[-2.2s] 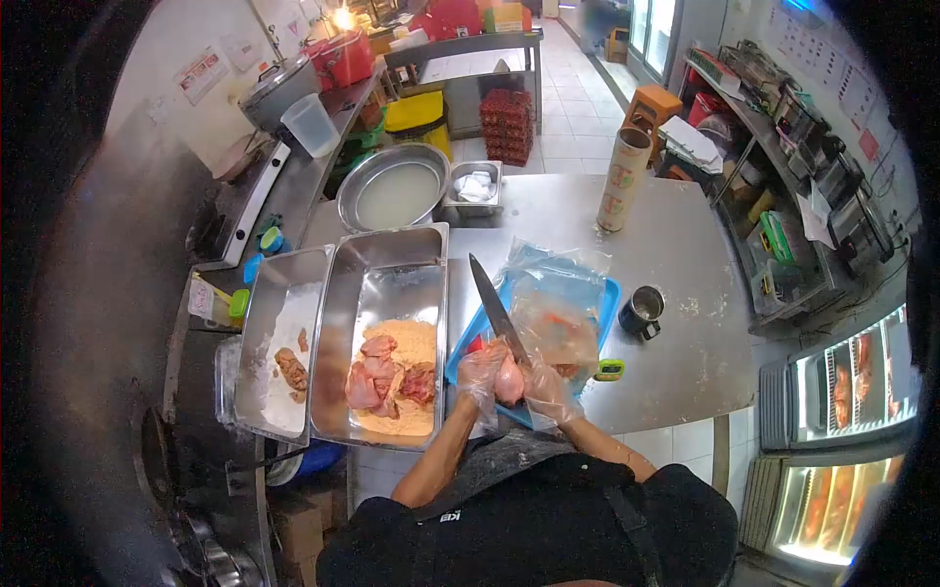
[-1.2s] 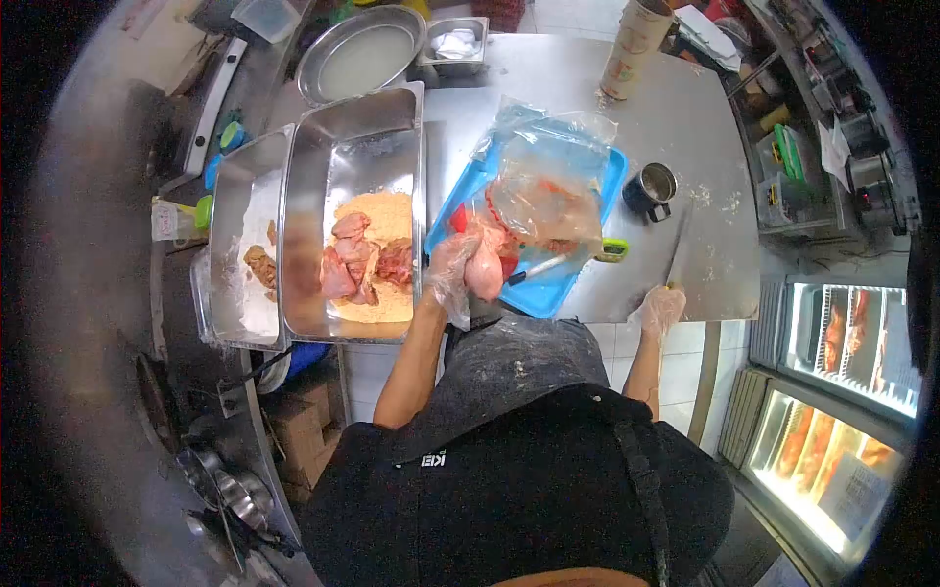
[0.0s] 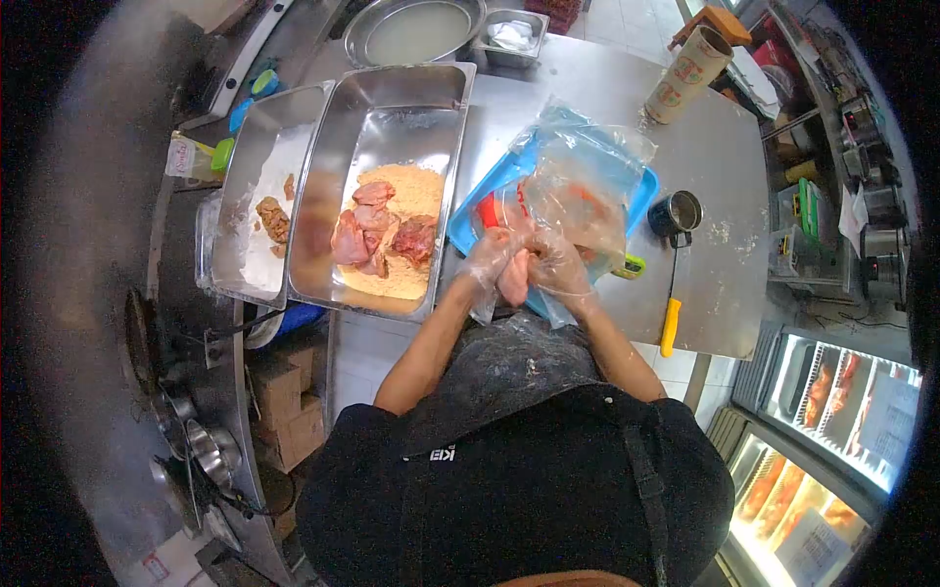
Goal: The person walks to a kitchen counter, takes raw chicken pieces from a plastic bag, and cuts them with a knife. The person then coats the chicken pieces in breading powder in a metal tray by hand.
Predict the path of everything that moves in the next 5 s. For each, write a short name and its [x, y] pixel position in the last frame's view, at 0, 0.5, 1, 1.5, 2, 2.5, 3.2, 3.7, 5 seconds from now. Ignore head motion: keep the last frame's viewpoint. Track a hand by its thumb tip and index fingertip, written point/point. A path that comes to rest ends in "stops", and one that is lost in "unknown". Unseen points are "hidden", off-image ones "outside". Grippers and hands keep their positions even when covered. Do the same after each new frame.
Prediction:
raw chicken piece: [513, 273] [518, 275] [521, 275] [515, 271] [520, 273] [528, 261] [532, 256] [535, 252] [384, 248]
left hand: [527, 233]/[527, 244] [541, 265]/[535, 246] [532, 265]/[531, 251] [530, 259]/[530, 245] [533, 258]/[531, 249] [545, 240]/[540, 237] [533, 262]/[529, 259] [530, 245]/[539, 232] [387, 255]/[387, 246]
right hand: [532, 255]/[526, 245] [533, 266]/[533, 264] [537, 260]/[534, 260] [536, 265]/[533, 256] [535, 258]/[528, 259] [545, 256]/[542, 255] [530, 269]/[533, 265] [571, 246]/[567, 243] [389, 252]/[387, 240]

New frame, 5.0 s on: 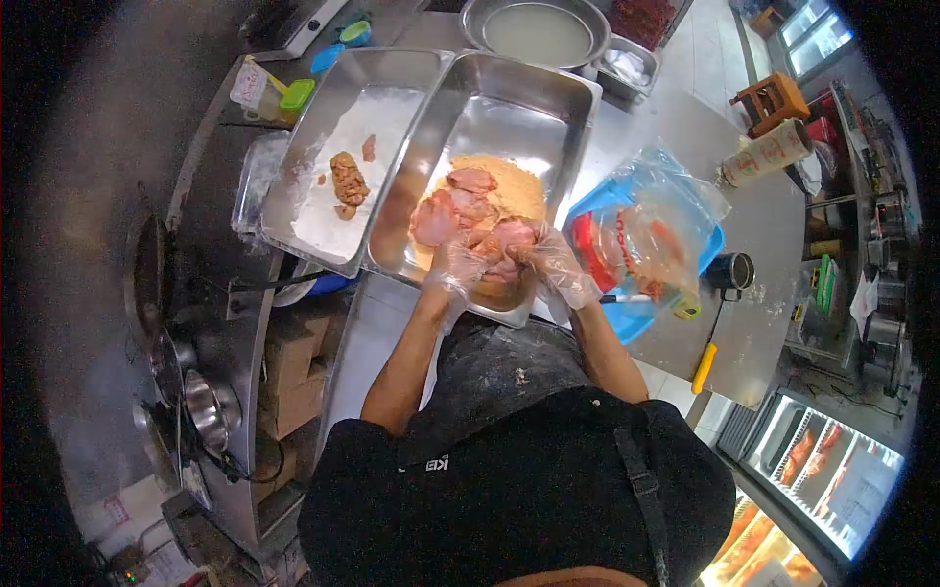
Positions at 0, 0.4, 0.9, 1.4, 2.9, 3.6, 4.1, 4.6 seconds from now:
raw chicken piece: [507, 242] [464, 245] [458, 210] [460, 208] [463, 220] [448, 218] [436, 216] [436, 216]
left hand: [508, 250]/[505, 240] [450, 239]/[451, 218] [425, 210]/[439, 199] [437, 216]/[436, 195] [462, 226]/[461, 210] [450, 215]/[445, 200] [435, 217]/[420, 199] [431, 229]/[422, 216]
right hand: [517, 249]/[512, 235] [456, 246]/[456, 219] [452, 217]/[457, 198] [469, 225]/[477, 207] [474, 226]/[482, 220] [474, 209]/[478, 199] [641, 233]/[643, 229] [593, 235]/[601, 235]

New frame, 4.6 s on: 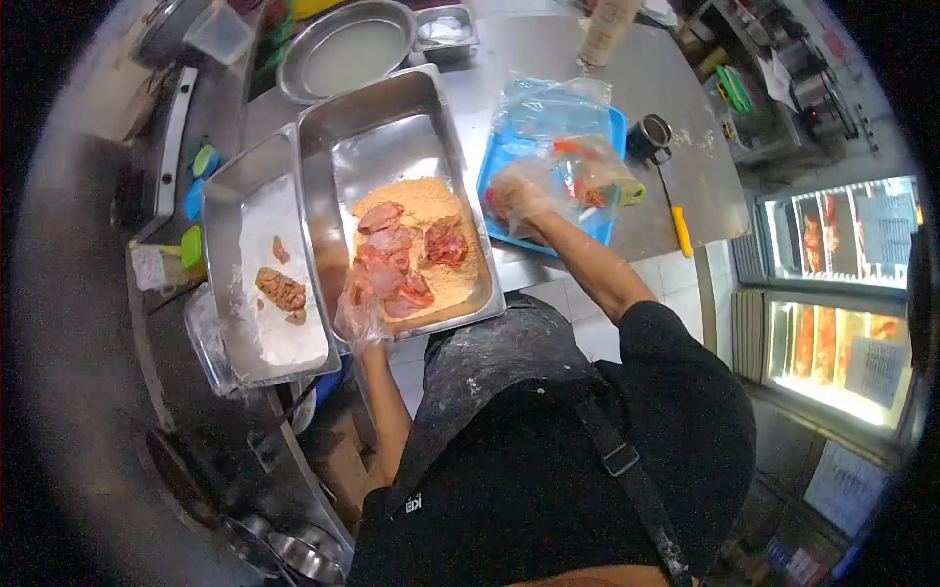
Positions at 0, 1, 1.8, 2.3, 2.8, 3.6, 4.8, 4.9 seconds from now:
clear plastic bag with red print: [567, 182] [538, 191] stops
raw chicken piece: [504, 198] [411, 241] [381, 270] [384, 280] [389, 271] [403, 273] [403, 274] [410, 264]
left hand: [373, 287]/[359, 280] [425, 258]/[414, 234] [407, 277]/[370, 258] [413, 282]/[373, 250] [404, 267]/[380, 263] [378, 273]/[377, 262] [364, 271]/[360, 262] [360, 272]/[359, 263]
right hand: [511, 193]/[518, 188] [415, 238]/[402, 217] [403, 270]/[397, 248] [393, 308]/[372, 271] [394, 291]/[389, 273] [422, 269]/[421, 250] [429, 274]/[429, 264] [428, 266]/[430, 258]

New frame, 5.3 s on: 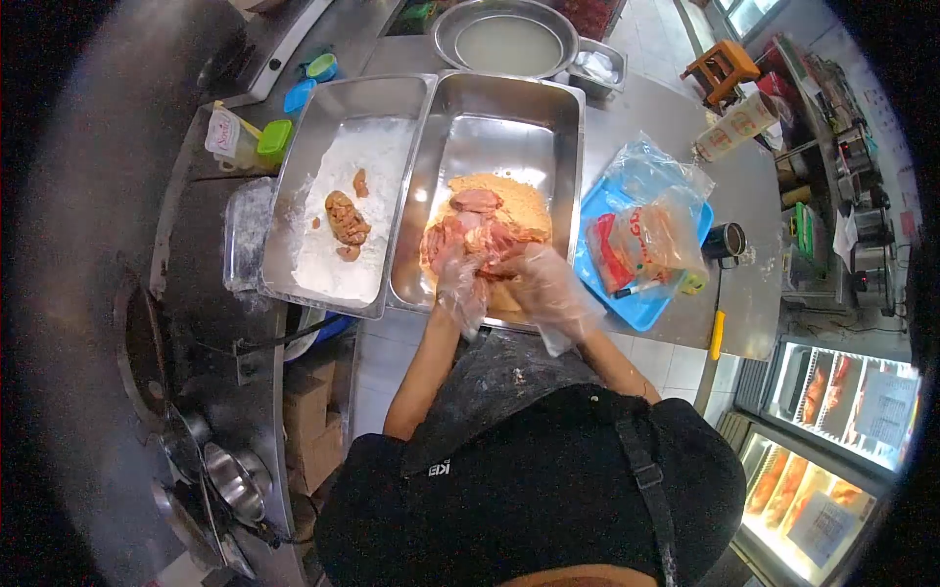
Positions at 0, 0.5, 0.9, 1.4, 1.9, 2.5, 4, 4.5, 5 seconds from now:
raw chicken piece: [499, 247] [501, 252] [493, 237] [492, 239] [496, 248] [497, 275] [502, 261] [499, 242] [484, 233]
left hand: [485, 249]/[482, 233] [487, 240]/[484, 228] [487, 256]/[484, 241] [479, 245]/[475, 231] [496, 243]/[494, 241] [466, 229]/[465, 224] [493, 247]/[503, 244] [504, 256]/[499, 235] [502, 250]/[493, 224]
right hand: [520, 276]/[512, 268] [520, 259]/[521, 255] [520, 265]/[521, 256] [524, 270]/[525, 258] [520, 268]/[527, 259] [523, 269]/[527, 252] [528, 270]/[521, 239] [521, 256]/[516, 241] [515, 245]/[518, 238]

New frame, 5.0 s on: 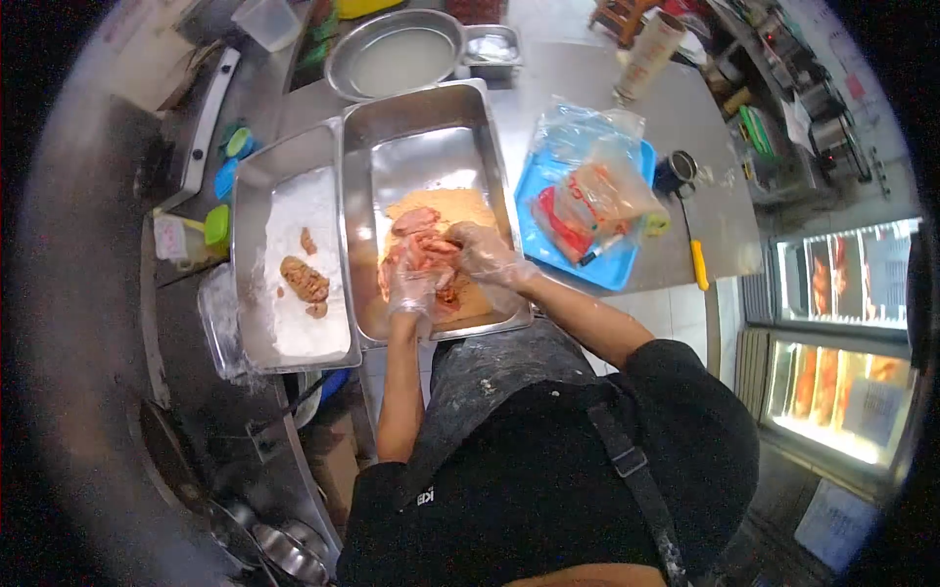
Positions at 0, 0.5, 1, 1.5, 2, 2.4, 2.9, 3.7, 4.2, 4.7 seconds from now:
raw chicken piece: [432, 251] [405, 268] stops
raw chicken piece: hidden hidden hidden hidden hidden [601, 190] [637, 150] [458, 242] [439, 248] [444, 253]
left hand: [447, 263]/[431, 241] [404, 266]/[412, 273] [375, 263]/[370, 259] [473, 259]/[475, 252] [583, 235]/[593, 234] [557, 202]/[575, 200] [548, 199]/[540, 199] [465, 249]/[450, 240] [425, 244]/[418, 236] [424, 250]/[428, 239]
right hand: [454, 256]/[456, 248] [570, 184]/[567, 177] [586, 205]/[590, 202] [581, 220]/[583, 212] [582, 222]/[582, 214] [578, 213]/[576, 205] [649, 155]/[650, 150] [473, 237]/[477, 231] [446, 256]/[445, 241] [458, 245]/[463, 219]

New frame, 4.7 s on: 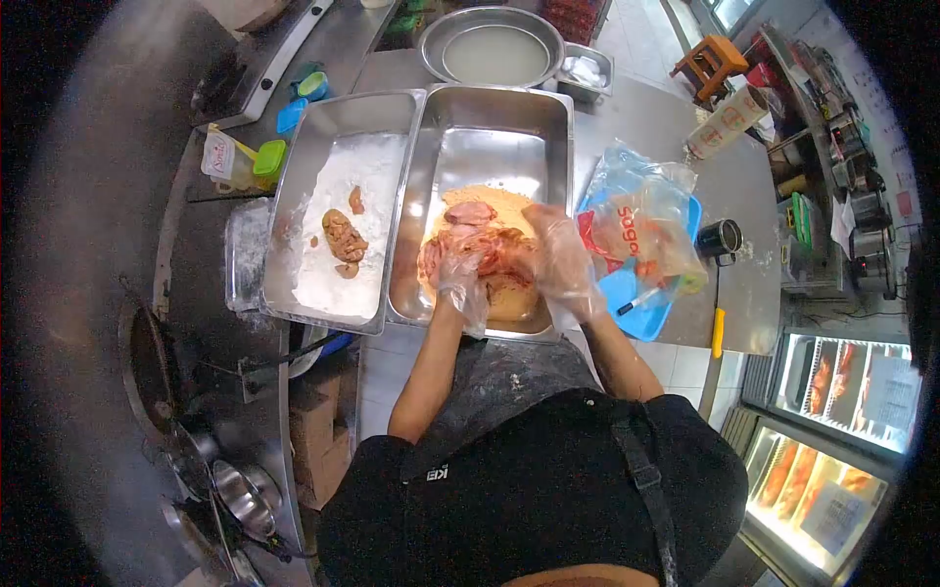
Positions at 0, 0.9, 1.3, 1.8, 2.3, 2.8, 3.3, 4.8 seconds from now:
raw chicken piece: [499, 251] [486, 246] [477, 246] [468, 259] [480, 251] [482, 273] [470, 247] hidden
left hand: [480, 243]/[483, 233] [497, 268]/[484, 230] [486, 266]/[471, 235] [476, 263]/[473, 246] [474, 271]/[472, 258] [452, 261]/[451, 255] [441, 243]/[439, 241] [463, 209]/[448, 215]
right hand: [518, 248]/[529, 225] [507, 256]/[499, 244] [489, 249]/[494, 240] [495, 274]/[494, 265] [504, 287]/[501, 263] [508, 286]/[508, 276] [501, 235]/[503, 230] [498, 213]/[498, 209]

